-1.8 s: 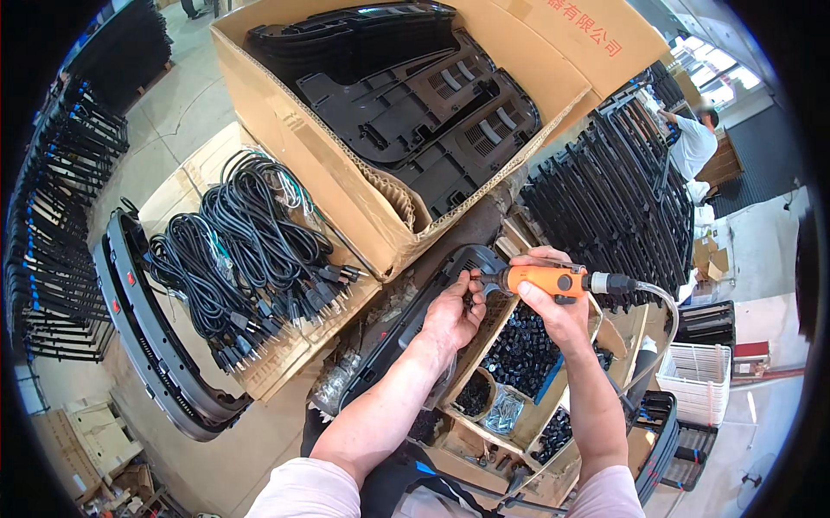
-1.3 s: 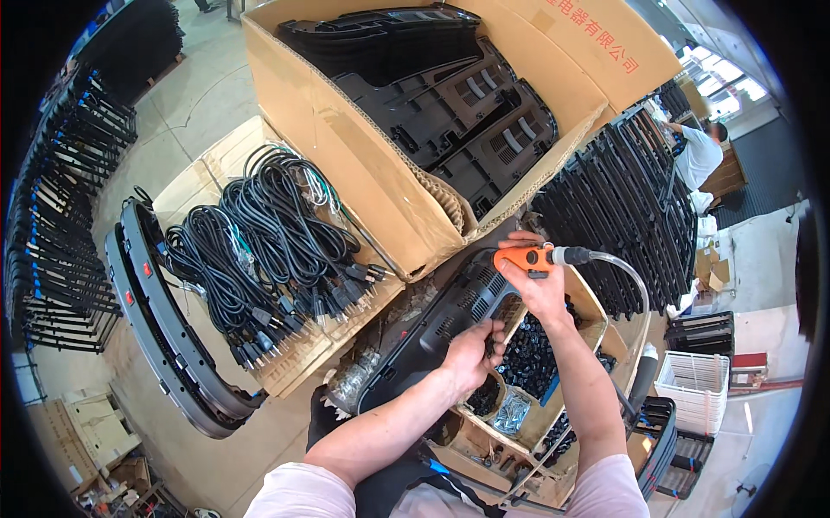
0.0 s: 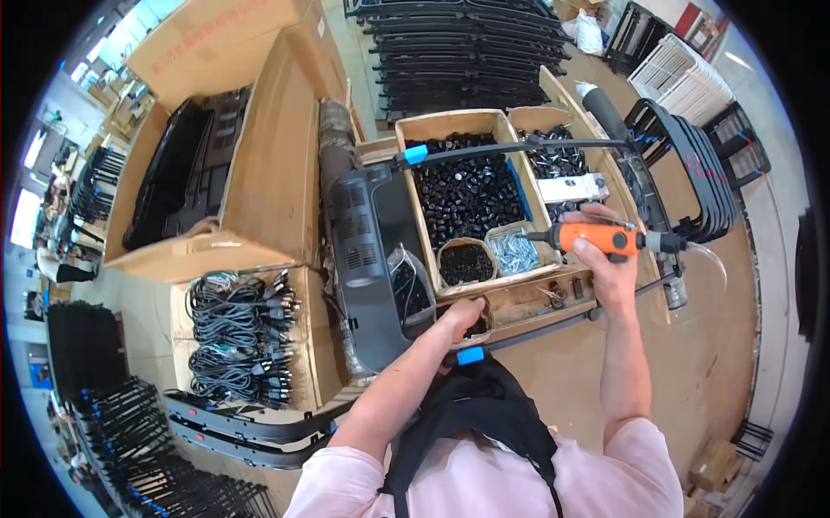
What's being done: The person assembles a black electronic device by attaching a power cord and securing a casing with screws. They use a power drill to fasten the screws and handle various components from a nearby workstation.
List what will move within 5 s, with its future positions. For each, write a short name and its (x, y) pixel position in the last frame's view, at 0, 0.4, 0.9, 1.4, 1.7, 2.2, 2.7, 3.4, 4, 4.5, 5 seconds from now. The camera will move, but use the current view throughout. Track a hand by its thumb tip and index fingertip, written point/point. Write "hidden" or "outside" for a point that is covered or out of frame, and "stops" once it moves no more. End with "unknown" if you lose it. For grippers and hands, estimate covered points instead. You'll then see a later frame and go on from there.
orange pneumatic screwdriver: (597, 238) (624, 225) (586, 206) (507, 185) (512, 192) stops
small black plastic cap: hidden hidden hidden hidden hidden hidden (460, 272) (447, 290) hidden hidden hidden
left hand: (482, 299)/(482, 308) (481, 260)/(475, 264) (451, 231)/(450, 231) (449, 226)/(441, 223) (455, 241)/(447, 240) (463, 220)/(454, 222) (450, 264)/(462, 266) (436, 286)/(448, 289) (393, 329)/(408, 332) (384, 356)/(398, 349) (381, 338)/(389, 328)
right hand: (575, 242)/(583, 208) (607, 230)/(610, 208) (568, 216)/(568, 199) (490, 197)/(496, 186) (506, 228)/(508, 229) (512, 263)/(511, 258) (489, 257)/(487, 255) (460, 286)/(450, 276) (397, 316)/(389, 302) (362, 323)/(355, 312) (377, 290)/(372, 289)

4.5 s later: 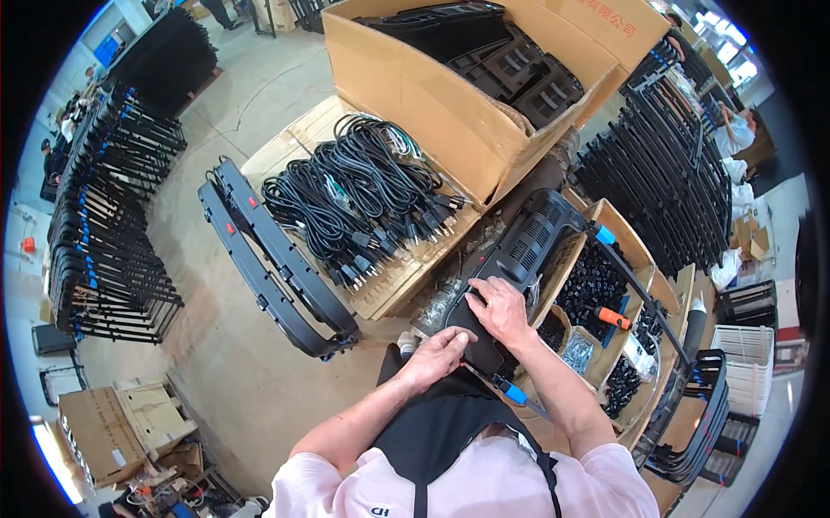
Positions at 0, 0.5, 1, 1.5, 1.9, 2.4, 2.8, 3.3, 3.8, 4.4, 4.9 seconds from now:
small black plastic cap: hidden hidden (511, 315) (513, 308) (535, 218) hidden hidden hidden hidden hidden hidden
left hand: (466, 337)/(476, 342) (476, 322)/(483, 321) (500, 316)/(508, 319) (502, 301)/(514, 312) (497, 304)/(509, 315) (492, 322)/(503, 328) (504, 339)/(512, 345) (526, 350)/(527, 355) (527, 326)/(530, 334) (536, 312)/(546, 315) (540, 326)/(542, 329)
right hand: (470, 298)/(475, 284) (513, 290)/(506, 285) (518, 304)/(515, 301) (514, 314)/(519, 301) (533, 228)/(538, 217) (539, 221)/(544, 208) (548, 331)/(551, 322) (534, 335)/(527, 319) (539, 328)/(538, 327) (566, 334)/(561, 323) (593, 310)/(592, 312)

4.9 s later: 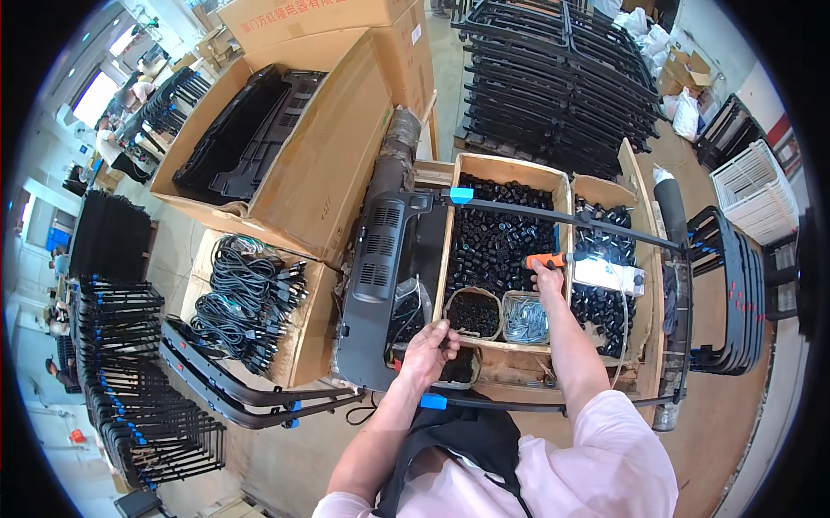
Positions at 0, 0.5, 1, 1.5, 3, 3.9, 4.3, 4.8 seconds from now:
orange pneumatic screwdriver: (545, 262) (539, 250) (510, 284) (449, 278) (384, 204) (369, 193) (366, 208) (373, 241)
left hand: (441, 323)/(450, 323) (429, 338)/(439, 335) (430, 287)/(442, 291) (409, 275)/(419, 273) (410, 276)/(425, 277) (386, 281)/(398, 283) (367, 260)/(380, 261) (365, 257)/(375, 256)
right hand: (530, 261)/(535, 263) (517, 254)/(531, 244) (491, 287)/(507, 258) (436, 283)/(455, 253) (373, 215)/(383, 189) (362, 210)/(365, 192) (355, 222)/(365, 192) (365, 253)/(378, 219)

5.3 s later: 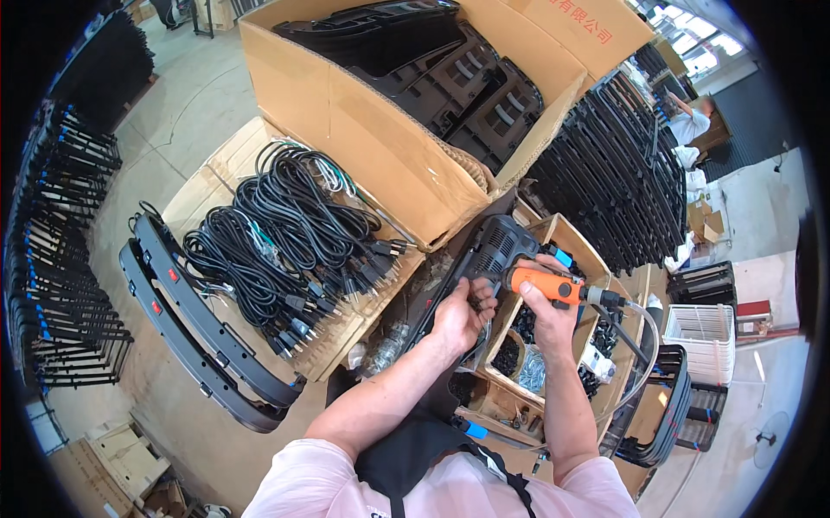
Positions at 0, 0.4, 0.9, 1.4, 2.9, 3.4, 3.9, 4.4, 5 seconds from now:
orange pneumatic screwdriver: (546, 285) (538, 257) (530, 249) (527, 240) (495, 340) (476, 338) (507, 370) (493, 369) (471, 369)
left hand: (468, 279)/(485, 282) (485, 323)/(498, 325) (477, 337)/(486, 342) (458, 340)/(470, 342) (443, 365)/(456, 368) (436, 369)/(447, 372) (419, 347)/(436, 350) (424, 348)/(438, 343) (430, 358)/(443, 352)
right hand: (525, 285)/(541, 257) (515, 257)/(529, 235) (507, 252)/(518, 231) (504, 247)/(516, 224) (467, 347)/(480, 313) (451, 346)/(456, 319) (482, 380)/(494, 342) (469, 378)/(482, 343) (446, 376)/(451, 349)

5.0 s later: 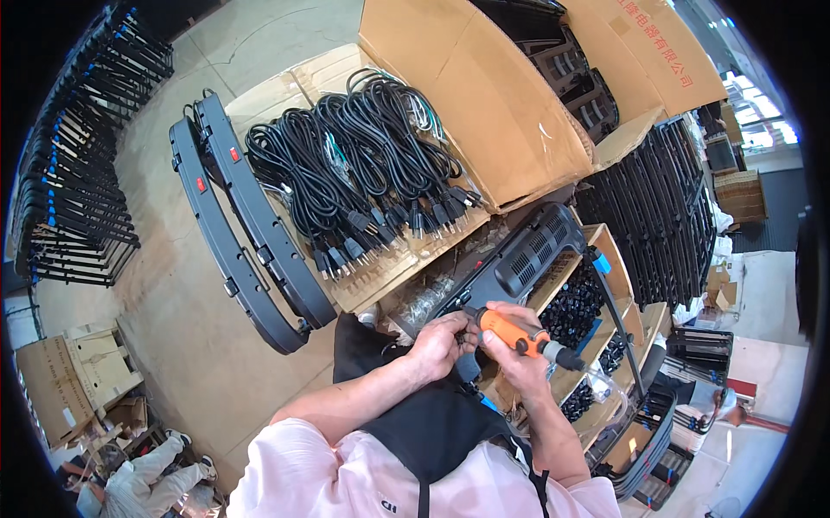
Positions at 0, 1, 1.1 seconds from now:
orange pneumatic screwdriver: (515, 333) (525, 490) (520, 491)
left hand: (465, 318)/(478, 316) (553, 331)/(551, 336) (553, 333)/(551, 332)
right hand: (488, 334)/(500, 308) (518, 486)/(534, 476) (512, 487)/(528, 478)

